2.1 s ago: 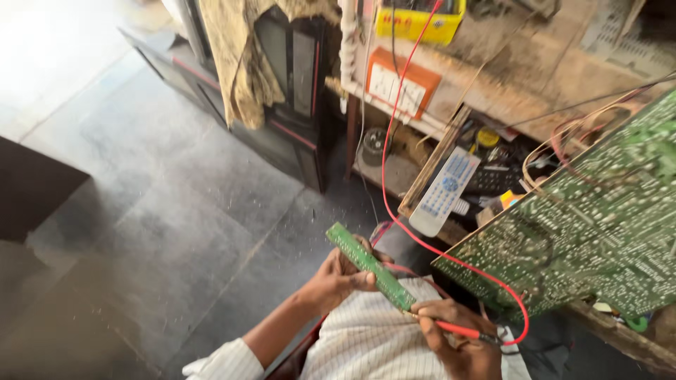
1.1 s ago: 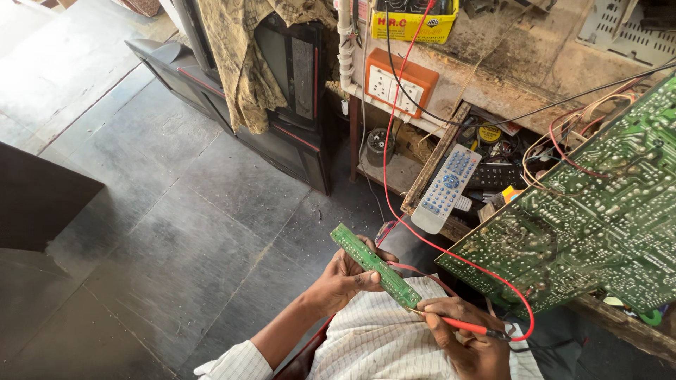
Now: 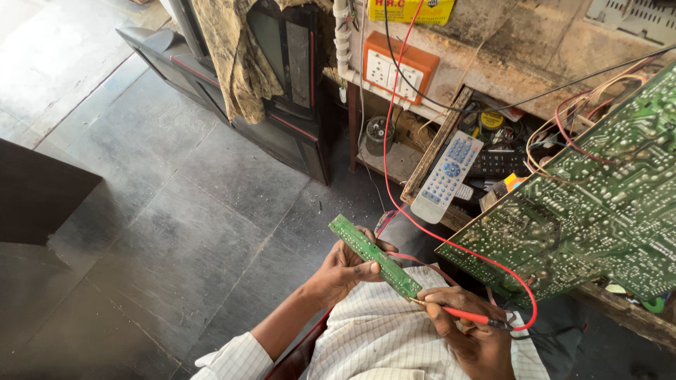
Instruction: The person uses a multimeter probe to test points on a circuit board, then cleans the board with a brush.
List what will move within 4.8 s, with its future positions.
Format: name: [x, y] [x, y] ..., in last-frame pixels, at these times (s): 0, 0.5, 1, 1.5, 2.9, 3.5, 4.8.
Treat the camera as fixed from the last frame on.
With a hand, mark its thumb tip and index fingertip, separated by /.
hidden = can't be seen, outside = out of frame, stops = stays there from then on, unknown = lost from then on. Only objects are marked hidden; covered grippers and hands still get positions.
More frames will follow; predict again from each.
narrow green circuit board: [375, 258] [366, 269] [362, 268] [364, 268] [368, 265] [368, 264] [374, 261]
red multimeter probe: [465, 315] [458, 326] [450, 325] [450, 323] [449, 319] [450, 318] [450, 337]
left hand: [377, 266]/[374, 244] [368, 280]/[366, 257] [365, 279]/[362, 256] [366, 279]/[363, 257] [370, 274]/[367, 253] [370, 274]/[367, 251] [382, 273]/[380, 256]
right hand: [433, 308]/[429, 299] [419, 318]/[418, 310] [412, 318]/[412, 309] [414, 317]/[414, 309] [416, 311]/[416, 305] [416, 311]/[417, 305] [474, 351]/[464, 326]

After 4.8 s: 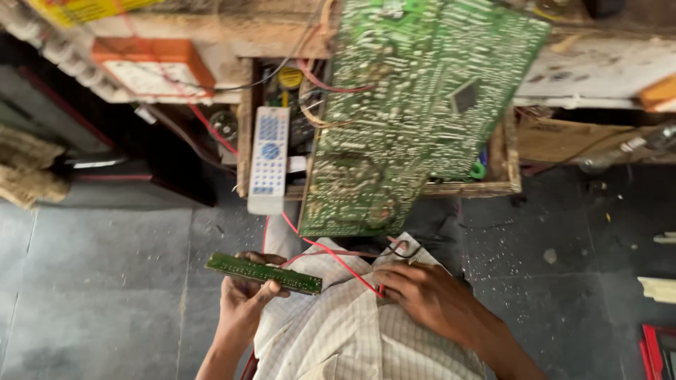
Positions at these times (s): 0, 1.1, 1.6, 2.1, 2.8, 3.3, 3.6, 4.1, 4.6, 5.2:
narrow green circuit board: [264, 273] [289, 262] [280, 259] [262, 255] [274, 253] [267, 243] [271, 239] [267, 236] [274, 237] [273, 237]
red multimeter probe: [380, 291] [368, 251] [368, 251] [368, 251] [368, 251] [368, 251] hidden hidden hidden hidden
blue toothbrush: hidden hidden hidden hidden hidden [330, 271] [299, 275] [317, 274] [308, 271] [321, 271]
left hand: [278, 281]/[269, 262] [305, 271]/[298, 249] [292, 265]/[287, 244] [262, 247]/[279, 227] [254, 238]/[287, 241] [249, 230]/[284, 239] [254, 228]/[283, 237] [255, 227]/[282, 235] [255, 227]/[284, 232] [258, 228]/[287, 233]

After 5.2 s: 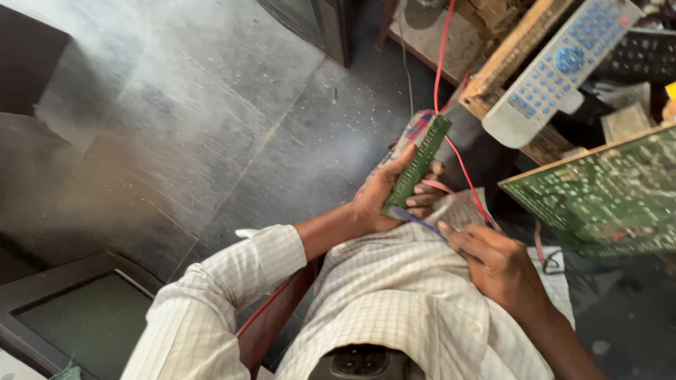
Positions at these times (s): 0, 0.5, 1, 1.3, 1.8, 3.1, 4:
narrow green circuit board: [417, 167] [414, 170] [410, 172] [420, 172] [421, 168] [444, 172] [441, 173]
blue toothbrush: [438, 232] [412, 229] [440, 243] [427, 240] [460, 239] [489, 224] [504, 228]
left hand: [409, 146]/[435, 174] [403, 151]/[433, 176] [402, 149]/[430, 175] [412, 150]/[442, 179] [415, 147]/[452, 184] [447, 163]/[458, 172] [443, 178]/[457, 176]
right hand: [458, 249]/[433, 218] [455, 262]/[425, 229] [464, 265]/[439, 243] [454, 264]/[433, 238] [468, 250]/[463, 232] [452, 237]/[469, 213] [458, 238]/[472, 219]

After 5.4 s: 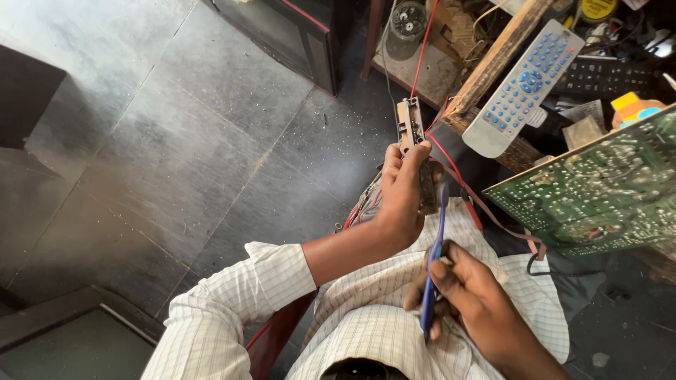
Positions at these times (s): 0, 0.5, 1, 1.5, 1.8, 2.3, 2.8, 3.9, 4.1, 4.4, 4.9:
narrow green circuit board: [416, 154] [413, 141] [409, 135] [410, 131] [412, 132] [416, 129] [425, 122] [439, 128] [440, 129] [502, 207] [525, 255]
blue toothbrush: [435, 259] [432, 262] [427, 253] [429, 248] [429, 253] [431, 259] [433, 249] [432, 257] [491, 259] [583, 279] [632, 321]
left hand: [424, 142]/[417, 151] [424, 130]/[416, 136] [385, 126]/[430, 141] [388, 117]/[432, 135] [390, 119]/[434, 138] [395, 116]/[439, 135] [404, 108]/[442, 129] [409, 111]/[450, 136] [418, 114]/[462, 139] [492, 205]/[505, 185] [518, 269]/[522, 247]
right hand: [435, 261]/[424, 273] [434, 258]/[423, 268] [429, 259]/[418, 269] [430, 255]/[418, 262] [433, 254]/[420, 263] [432, 258]/[422, 272] [437, 251]/[424, 262] [437, 259]/[424, 271] [472, 278]/[461, 270] [547, 299]/[539, 269] [622, 319]/[604, 293]

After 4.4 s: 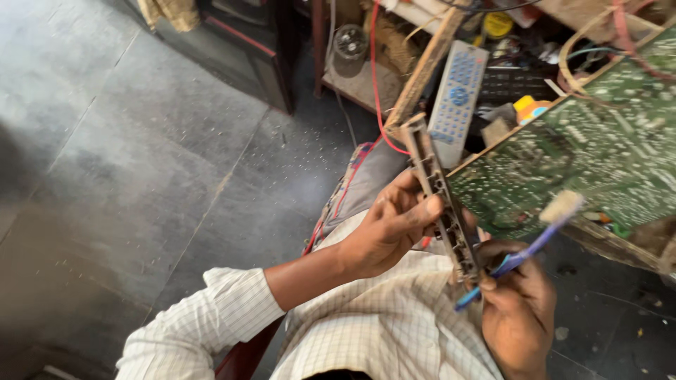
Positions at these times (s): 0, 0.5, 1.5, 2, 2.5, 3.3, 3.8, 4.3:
narrow green circuit board: [443, 201] [469, 242] [460, 231] [454, 233] [450, 244] [448, 244] [438, 238] [404, 228]
blue toothbrush: [518, 256] [562, 288] [560, 268] [551, 261] [541, 260] [544, 282] [532, 267] [444, 282]
left hand: [431, 199]/[442, 181] [464, 255]/[465, 235] [453, 243]/[465, 223] [461, 250]/[459, 225] [456, 264]/[449, 239] [448, 260]/[443, 240] [438, 251]/[435, 226] [404, 243]/[416, 233]
right hand: [491, 279]/[482, 253] [554, 287]/[538, 267] [528, 269]/[535, 257] [533, 266]/[525, 273] [525, 267]/[526, 272] [523, 274]/[518, 262] [505, 273]/[512, 258] [442, 295]/[447, 270]

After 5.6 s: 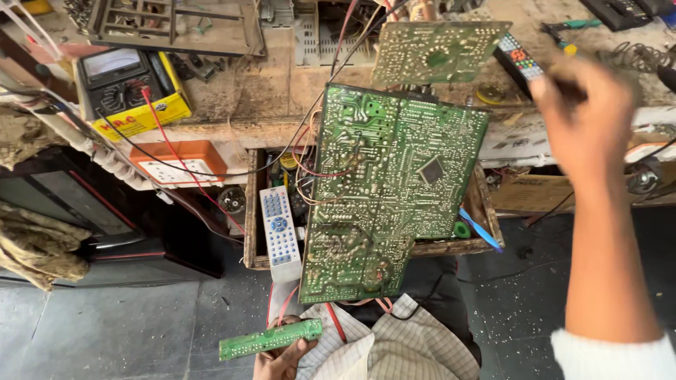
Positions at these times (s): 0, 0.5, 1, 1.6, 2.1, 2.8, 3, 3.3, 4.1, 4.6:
narrow green circuit board: [270, 339] [272, 331] [275, 332] [271, 333] [251, 325] [252, 325] [252, 329] [252, 330] [253, 326] [253, 325]
beige multimeter probe with black lead: hidden hidden hidden [368, 346] [331, 334] [324, 324] [323, 333] [320, 333] [323, 322] [320, 332]
left hand: [304, 336]/[296, 311] [307, 328]/[299, 304] [302, 331]/[296, 311] [309, 332]/[301, 314] [285, 317]/[275, 302] [287, 319]/[277, 309] stops

